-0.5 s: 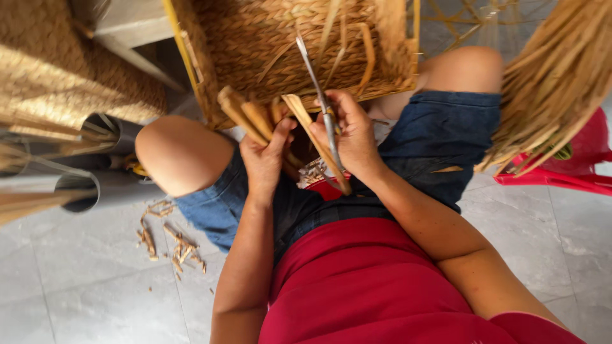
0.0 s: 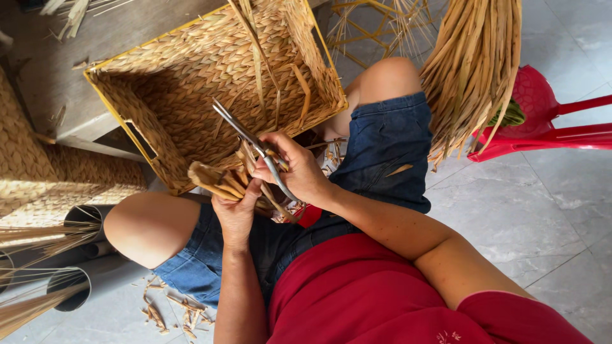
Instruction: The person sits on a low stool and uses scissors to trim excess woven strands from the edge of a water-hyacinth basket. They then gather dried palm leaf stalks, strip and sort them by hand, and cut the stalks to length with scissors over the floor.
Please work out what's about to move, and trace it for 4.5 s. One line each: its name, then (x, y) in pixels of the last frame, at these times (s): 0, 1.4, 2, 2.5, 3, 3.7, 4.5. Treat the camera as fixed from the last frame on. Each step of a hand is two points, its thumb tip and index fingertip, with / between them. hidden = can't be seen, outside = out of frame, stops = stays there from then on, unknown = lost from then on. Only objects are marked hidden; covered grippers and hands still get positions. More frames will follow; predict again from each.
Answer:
metal scissors: (260, 151) (267, 175) (277, 175) (306, 178) (305, 171) (308, 192) (308, 181)
bundle of short dried stalks: (225, 184) (220, 181) (230, 181) (247, 188) (240, 193) (242, 192) (251, 193)
single pale dried stalk: (266, 186) (248, 168) (257, 169) (280, 181) (287, 196) (284, 181) (295, 186)
left hand: (259, 180)/(248, 171) (244, 169)/(249, 169) (257, 172)/(260, 173) (277, 181)/(279, 180) (273, 191)/(278, 182) (272, 181)/(273, 176) (285, 186)/(286, 183)
right hand: (256, 174)/(258, 142) (263, 203)/(264, 166) (271, 199)/(269, 172) (293, 204)/(292, 177) (306, 206)/(288, 185) (297, 221)/(290, 178) (305, 211)/(299, 181)

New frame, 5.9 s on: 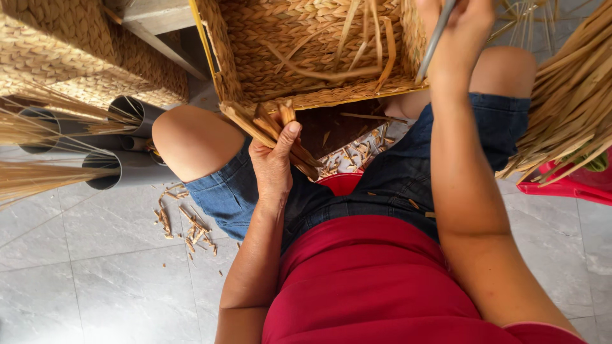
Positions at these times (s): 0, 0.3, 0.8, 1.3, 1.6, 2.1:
metal scissors: hidden (378, 91) (391, 99) (381, 105) (380, 107) (347, 142)
bundle of short dried stalks: (270, 134) (286, 135) (320, 146) (316, 143) (295, 140) (286, 135)
single pale dried stalk: (288, 115) (319, 125) (344, 117) (349, 128) (334, 127) (324, 119)
left hand: (294, 126)/(287, 115) (315, 129)/(313, 118) (345, 147)/(324, 136) (343, 151)/(341, 137) (329, 136)/(328, 133) (319, 128)/(321, 126)

